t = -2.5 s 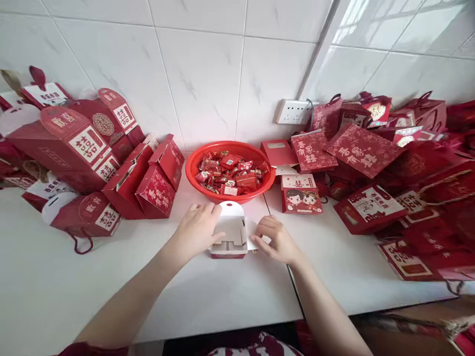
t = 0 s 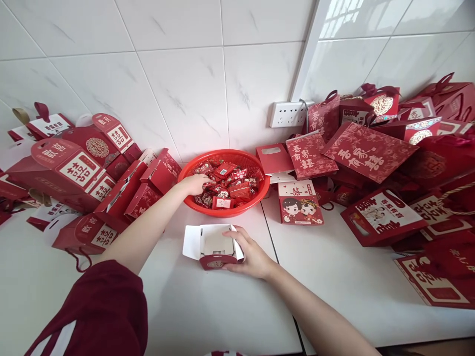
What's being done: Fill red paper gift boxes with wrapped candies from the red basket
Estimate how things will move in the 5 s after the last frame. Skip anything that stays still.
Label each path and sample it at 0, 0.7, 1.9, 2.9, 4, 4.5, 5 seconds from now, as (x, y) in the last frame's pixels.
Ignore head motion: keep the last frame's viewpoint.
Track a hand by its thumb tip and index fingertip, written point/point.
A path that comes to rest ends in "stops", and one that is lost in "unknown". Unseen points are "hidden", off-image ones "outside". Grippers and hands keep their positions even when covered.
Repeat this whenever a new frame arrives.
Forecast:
red candy with round white emblem: hidden hidden (183, 209) (220, 253) stops
left hand: (201, 191)/(214, 181) (210, 207)/(208, 200) (174, 206)/(172, 207) (204, 264)/(211, 239) (215, 279)/(218, 239) (213, 277)/(214, 233) (213, 276)/(215, 232)
right hand: (225, 270)/(223, 235) (225, 272)/(223, 236) (224, 276)/(222, 244) (245, 257)/(237, 227) (189, 146)/(179, 129) (206, 198)/(207, 195) unknown

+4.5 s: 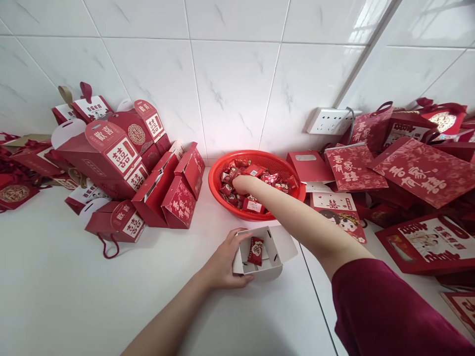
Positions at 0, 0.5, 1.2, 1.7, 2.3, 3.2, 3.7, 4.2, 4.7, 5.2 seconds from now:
small red gift box with white interior: (260, 253) (260, 254) (259, 252) (261, 259) (266, 263) (257, 262) (250, 263) stops
red and yellow wrapped candy: hidden hidden (242, 199) (248, 182) (259, 275) stops
left hand: (249, 281)/(253, 234) (249, 280)/(253, 234) (249, 281)/(253, 234) (253, 282)/(254, 235) (255, 283)/(256, 234) (251, 289)/(252, 234) (249, 212)/(249, 200) (251, 201)/(244, 198) (259, 202)/(261, 191) (259, 198)/(258, 189)

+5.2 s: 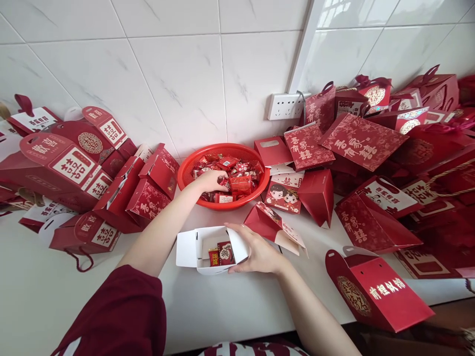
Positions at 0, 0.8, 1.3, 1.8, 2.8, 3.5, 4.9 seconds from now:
small red gift box with white interior: (215, 250) (218, 254) (214, 253) (215, 254) (214, 249) (211, 249) (205, 238)
long red candy with white label: (224, 183) (214, 231) (207, 251) stops
small red and cream cartoon gift box: hidden hidden hidden hidden hidden (304, 252) (273, 283)
left hand: (228, 191)/(227, 182) (215, 236)/(214, 225) (170, 251)/(184, 242) (216, 295)/(207, 251) (199, 258)/(203, 246) (220, 277)/(203, 247) (271, 311)/(274, 263)
right hand: (231, 277)/(226, 225) (232, 277)/(227, 227) (233, 274)/(234, 222) (229, 299)/(216, 249) (232, 260)/(220, 265) (234, 244)/(231, 221) (294, 307)/(282, 284)

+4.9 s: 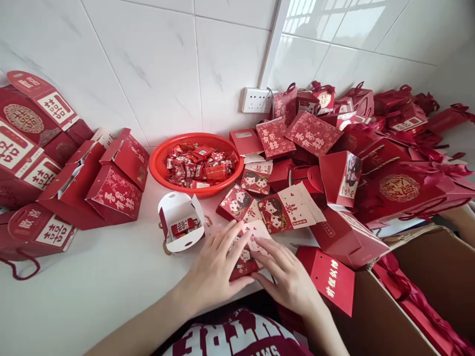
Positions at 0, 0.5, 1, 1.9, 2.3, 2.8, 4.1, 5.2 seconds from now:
small red gift box with white interior: (182, 223) (182, 223) (182, 223) (184, 226) (187, 247) (189, 246) (188, 244) outside
red gift box with gold emblem and lettering: (325, 280) (314, 266) (287, 237) (283, 246) stops
small red and cream cartoon gift box: (246, 249) (249, 229) (260, 168) hidden hidden hidden hidden hidden
left hand: (245, 275)/(247, 234) (245, 248)/(240, 205) (262, 189)/(252, 166) (180, 227)/(173, 204) (175, 260)/(153, 233) (165, 276)/(185, 238) (191, 262)/(193, 240) outside
right hand: (264, 270)/(254, 252) (310, 278)/(321, 245) (289, 254)/(305, 239) (208, 232)/(198, 223) (199, 284)/(190, 230) (199, 278)/(190, 237) (206, 228)/(201, 215) (99, 285)/(79, 273)

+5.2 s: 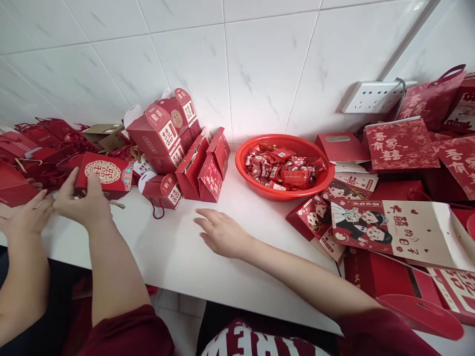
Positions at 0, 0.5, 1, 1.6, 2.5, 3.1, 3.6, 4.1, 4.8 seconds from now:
red and cream box with wedding couple: (393, 229) (393, 229) (393, 229) (393, 229) (393, 229) (393, 229) (393, 229) (393, 229) (403, 242)
red and cream box with large characters: hidden hidden hidden hidden hidden hidden hidden (467, 194) (433, 221)
left hand: (97, 178)/(74, 171) (97, 180)/(78, 174) (104, 175)/(83, 167) (159, 179)/(129, 166) (167, 181)/(130, 182) (251, 232)/(255, 214) (287, 232)/(288, 213) (282, 231)/(286, 213) (306, 238)/(304, 207)
right hand: (201, 234)/(191, 221) (144, 206)/(139, 186) (149, 196)/(148, 191) (166, 252)/(168, 243) (237, 265)/(235, 265) (415, 231)/(424, 218) (458, 235)/(447, 246) outside (459, 246)/outside

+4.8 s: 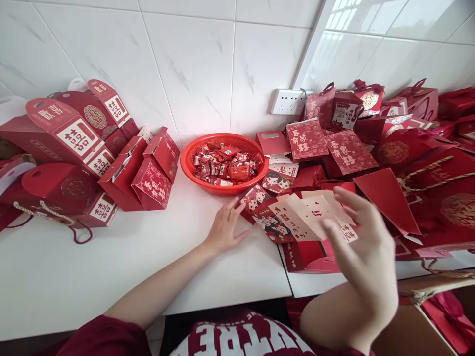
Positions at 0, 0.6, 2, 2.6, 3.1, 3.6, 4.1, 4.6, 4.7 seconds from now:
red gift box with gold emblem and lettering: (308, 256) (308, 256) (199, 227) (212, 231) (212, 235) (214, 228) (220, 225) (224, 223) (224, 223)
red and cream box with large characters: (323, 197) (313, 215) hidden hidden hidden hidden hidden hidden hidden
left hand: (249, 231)/(244, 203) (248, 230)/(253, 207) (180, 204)/(194, 200) (204, 207)/(212, 217) (205, 215)/(207, 214) (202, 227)/(211, 231) (206, 218)/(218, 207) (216, 237)/(231, 230) (215, 236)/(225, 226)

